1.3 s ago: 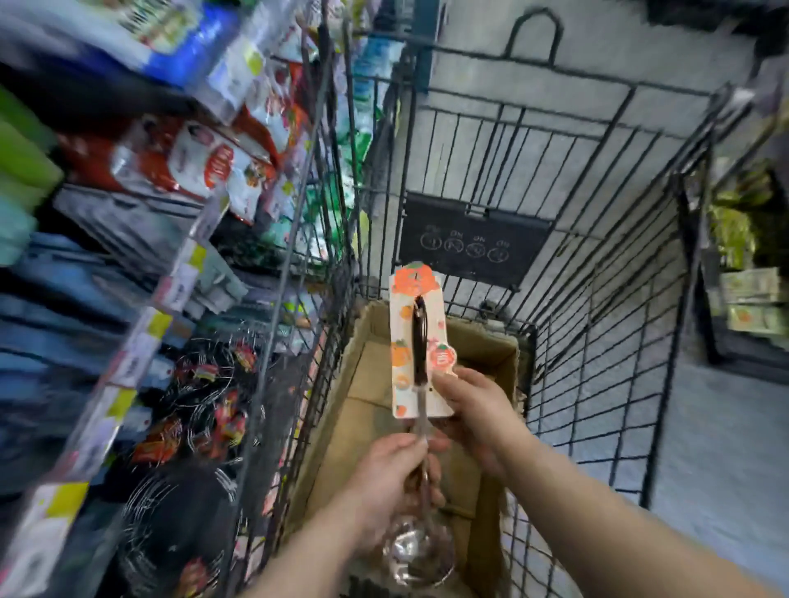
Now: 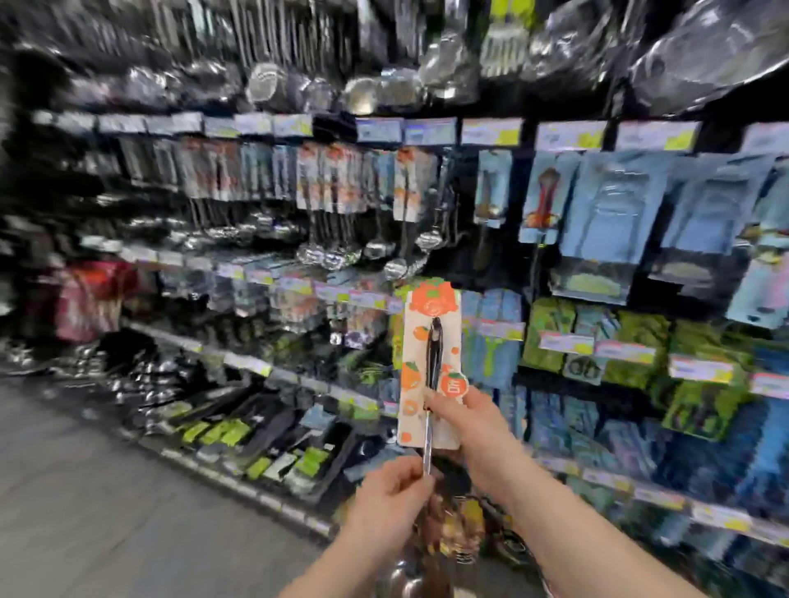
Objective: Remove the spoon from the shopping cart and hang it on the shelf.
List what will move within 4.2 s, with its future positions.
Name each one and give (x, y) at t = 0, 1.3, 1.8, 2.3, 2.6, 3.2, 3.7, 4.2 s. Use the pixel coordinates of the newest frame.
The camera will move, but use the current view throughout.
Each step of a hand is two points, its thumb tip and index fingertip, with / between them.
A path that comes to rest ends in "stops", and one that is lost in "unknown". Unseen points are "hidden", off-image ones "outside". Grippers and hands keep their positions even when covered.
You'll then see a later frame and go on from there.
steel spoon with orange-and-white card: (428, 438) (125, 248) (140, 215) (165, 200) (169, 202) (195, 200) (230, 201) (235, 203)
left hand: (436, 483)/(443, 491) (125, 263)/(128, 267) (136, 224)/(127, 230) (162, 205)/(166, 212) (168, 209)/(168, 216) (195, 209)/(191, 213) (231, 217)/(236, 219) (235, 220)/(240, 222)
right hand: (418, 396)/(419, 391) (119, 223)/(128, 227) (144, 192)/(147, 196) (161, 173)/(170, 181) (167, 177)/(172, 182) (196, 177)/(202, 181) (219, 179)/(227, 186) (225, 187)/(236, 191)

